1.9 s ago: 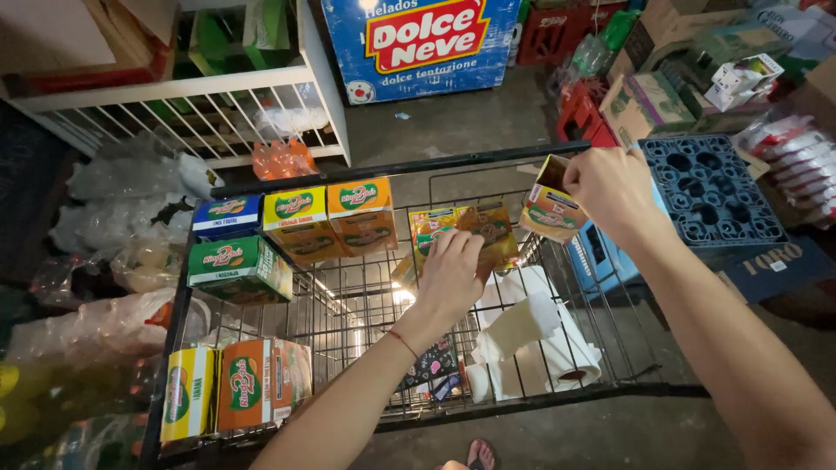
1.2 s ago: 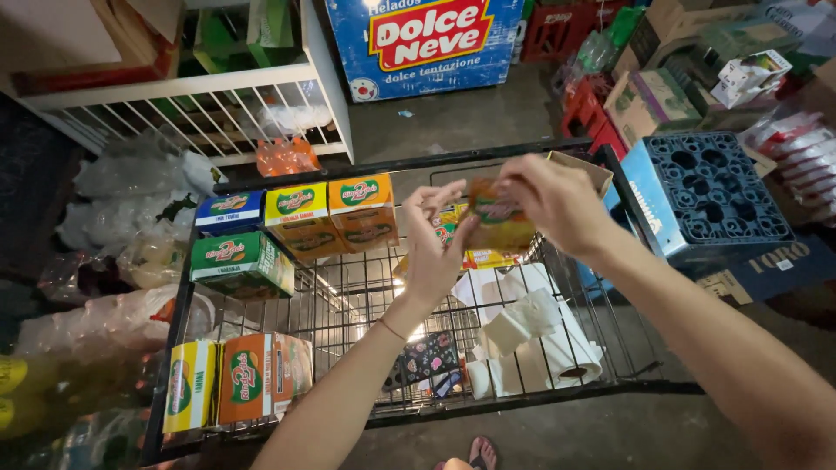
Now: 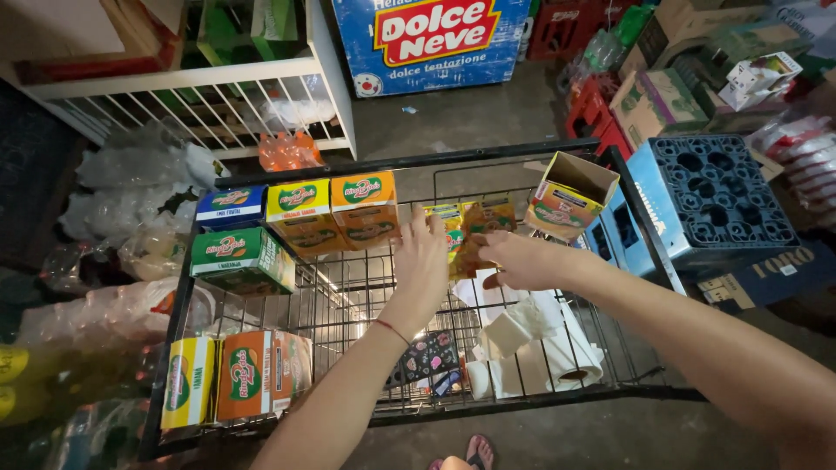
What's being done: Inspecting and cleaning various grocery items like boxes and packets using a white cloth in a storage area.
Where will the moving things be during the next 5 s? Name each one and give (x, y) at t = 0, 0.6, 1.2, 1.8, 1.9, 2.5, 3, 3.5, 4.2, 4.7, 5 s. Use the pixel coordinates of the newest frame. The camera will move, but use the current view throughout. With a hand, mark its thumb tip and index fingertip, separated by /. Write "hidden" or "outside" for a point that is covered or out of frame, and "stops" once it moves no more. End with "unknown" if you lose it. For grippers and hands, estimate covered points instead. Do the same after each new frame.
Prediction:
yellow drink mix sachet: (475, 252) (492, 235) (492, 235) (492, 235) (492, 235) (492, 235) hidden hidden hidden hidden hidden
yellow drink mix sachet: hidden hidden hidden hidden hidden (565, 128) (468, 222) (492, 232) (483, 249) (482, 249) (497, 251)
left hand: (429, 259)/(432, 220) (465, 272)/(454, 234) (480, 257)/(468, 224) (489, 252)/(468, 220) (491, 252)/(468, 219) (490, 227)/(457, 185) (472, 227)/(473, 233) (453, 215)/(436, 189) (461, 273)/(466, 240) (461, 267)/(464, 232) (469, 253)/(465, 222)
right hand: (482, 288)/(490, 269) (549, 168)/(554, 170) (544, 170)/(570, 198) (569, 175)/(582, 200) (579, 174)/(575, 190) (590, 111)/(578, 113) (490, 187)/(505, 179) (511, 226)/(502, 213) (507, 256)/(493, 237) (500, 273)/(489, 234) (480, 233)/(472, 221)

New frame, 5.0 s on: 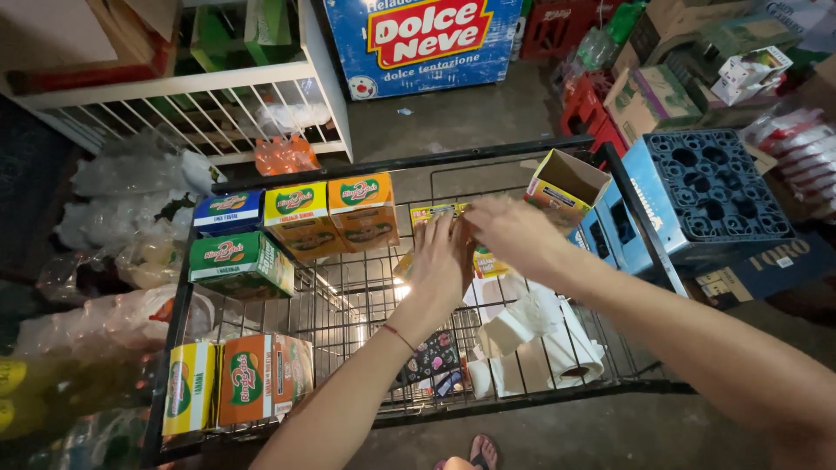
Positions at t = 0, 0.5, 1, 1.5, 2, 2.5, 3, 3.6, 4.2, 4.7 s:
open yellow-orange drink mix carton: (564, 192) (554, 195) (555, 194) (547, 178) (459, 185) (460, 204) (464, 199) (487, 165) (564, 179) (566, 180)
yellow drink mix sachet: hidden hidden hidden hidden hidden hidden hidden hidden (565, 152) (481, 177)
left hand: (468, 252)/(464, 222) (458, 260)/(471, 220) (460, 263)/(472, 225) (508, 225)/(458, 191) (462, 250)/(387, 175) (425, 235)/(401, 187) (411, 230)/(397, 187) (428, 197)/(416, 167) (450, 203)/(438, 175) (489, 215)/(444, 174)
right hand: (479, 233)/(470, 221) (536, 205)/(561, 197) (524, 204)/(546, 212) (534, 176)/(583, 190) (500, 219)/(483, 184) (471, 261)/(446, 226) (493, 229)/(473, 195) (495, 217)/(503, 202) (571, 166)/(579, 174) (509, 174)/(521, 167)

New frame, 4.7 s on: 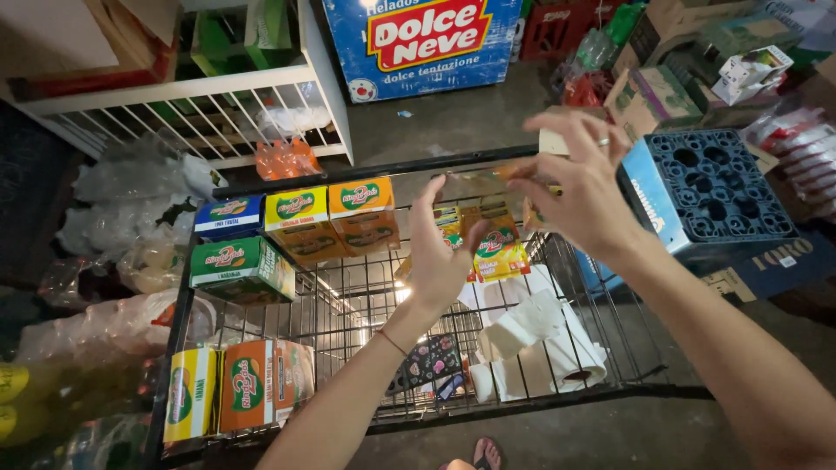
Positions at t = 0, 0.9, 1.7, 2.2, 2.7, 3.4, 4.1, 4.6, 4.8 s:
open yellow-orange drink mix carton: (554, 189) (554, 189) (554, 189) (562, 187) (557, 190) (497, 189) (480, 173) (470, 168) (482, 168)
yellow drink mix sachet: (481, 184) (467, 236) (471, 261) (454, 254) (461, 267) stops
yellow drink mix sachet with red edge: hidden hidden hidden hidden hidden hidden (549, 126) (505, 205) (521, 191)
left hand: (489, 220)/(443, 179) (441, 199)/(422, 186) (460, 281)/(461, 249) (458, 271)/(457, 241) (475, 254)/(460, 209) (495, 230)/(459, 196) (470, 205)/(444, 192) (466, 210)/(443, 195) (479, 217)/(451, 197)
right hand: (509, 179)/(521, 172) (486, 238)/(494, 225) (482, 249)/(465, 236) (526, 178)/(547, 168) (552, 180)/(567, 182) (501, 167)/(512, 201) (560, 126)/(559, 102) (496, 214)/(506, 134) (511, 199)/(516, 164)

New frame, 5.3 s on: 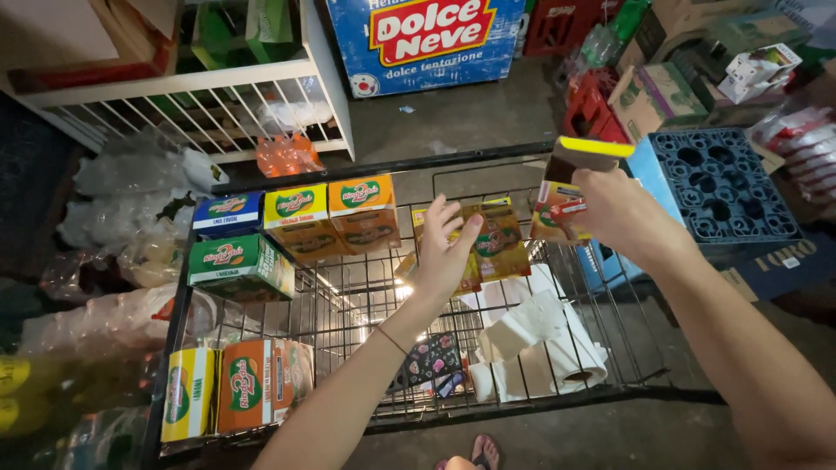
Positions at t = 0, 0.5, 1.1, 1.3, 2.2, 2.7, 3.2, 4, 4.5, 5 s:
open yellow-orange drink mix carton: (570, 196) (589, 177) (589, 177) (589, 177) (589, 177) (589, 177) (589, 177) (575, 193) (517, 152) (458, 202)
yellow drink mix sachet with red edge: (564, 209) (505, 220) (503, 218) (500, 224) (491, 230) (492, 253) (490, 256) (494, 262) stops
left hand: (483, 216)/(442, 198) (475, 216)/(493, 218) (466, 209)/(491, 214) (467, 212)/(485, 214) (466, 220)/(443, 206) (468, 283)/(475, 256) (464, 294)/(476, 253) (504, 289)/(478, 249) (511, 232)/(471, 191) (472, 254)/(421, 200)
right hand: (573, 224)/(574, 197) (507, 216)/(503, 190) (501, 211)/(497, 192) (492, 216)/(484, 197) (494, 226)/(514, 206) (507, 251)/(500, 235) (512, 250)/(500, 238) (559, 218)/(572, 211) (562, 143)/(556, 148) (536, 169)/(463, 187)

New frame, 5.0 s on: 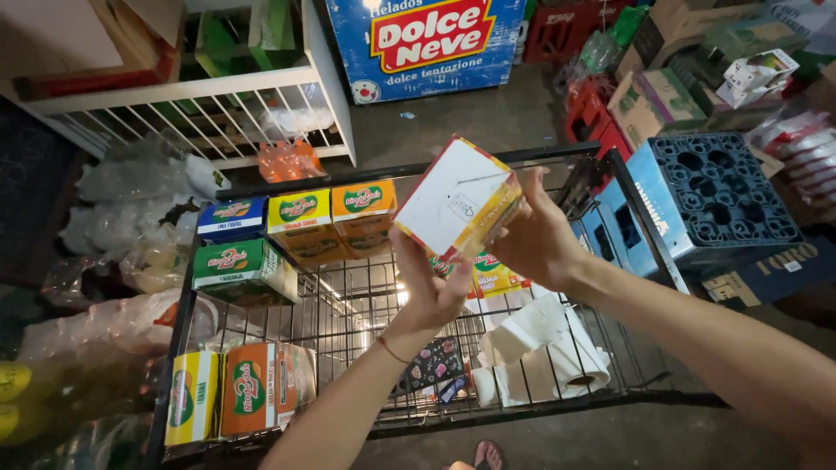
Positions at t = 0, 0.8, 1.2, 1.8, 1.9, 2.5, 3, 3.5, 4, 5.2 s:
open yellow-orange drink mix carton: (460, 205) (419, 186) (435, 181) (557, 194) (561, 213) (565, 211) (585, 192) stops
bunch of yellow-orange drink mix sachets: hidden (490, 207) (503, 206) (545, 209) (539, 232) (529, 213) (519, 195) (473, 227) (475, 229) (490, 251)
left hand: (474, 257)/(423, 203) (395, 214)/(374, 185) (414, 209)/(397, 186) (468, 220)/(439, 202) (468, 221)/(444, 202) (471, 220)/(452, 211) (483, 217)/(468, 200) (433, 208)/(439, 216) (427, 210)/(429, 205) (484, 233)/(450, 202)
right hand: (536, 173)/(464, 191) (509, 184)/(471, 179) (486, 236)/(477, 196) (559, 216)/(593, 222) (575, 225)/(590, 235) (571, 192)/(581, 169) (508, 198)/(509, 167) (484, 231)/(482, 182) (501, 205)/(486, 207) (497, 253)/(494, 254)

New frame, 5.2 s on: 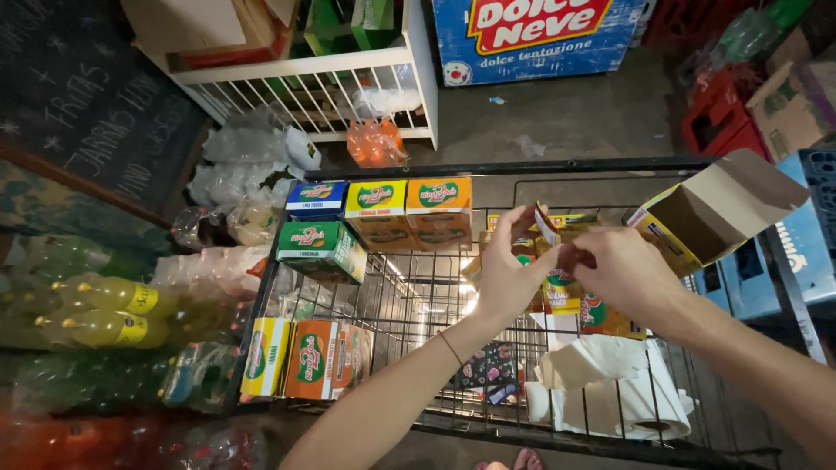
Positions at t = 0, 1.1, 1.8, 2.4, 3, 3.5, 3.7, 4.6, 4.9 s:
bunch of yellow-orange drink mix sachets: (568, 268) (584, 242) (588, 262) (602, 271) (595, 273) (559, 238) (551, 234) (574, 235) (577, 239)
left hand: (566, 249)/(532, 210) (585, 271)/(577, 245) (559, 242)/(547, 245) (504, 278)/(503, 257) (593, 268)/(571, 274) (549, 235)/(539, 239) (541, 225)/(528, 229) (548, 234)/(535, 226) (556, 237)/(550, 238)
right hand: (576, 269)/(573, 269) (584, 218)/(566, 214) (578, 223)/(562, 217) (579, 219)/(574, 205) (571, 227)/(565, 218) (551, 241)/(567, 202) (557, 248)/(572, 203) (594, 204)/(592, 199) (592, 208)/(602, 182)

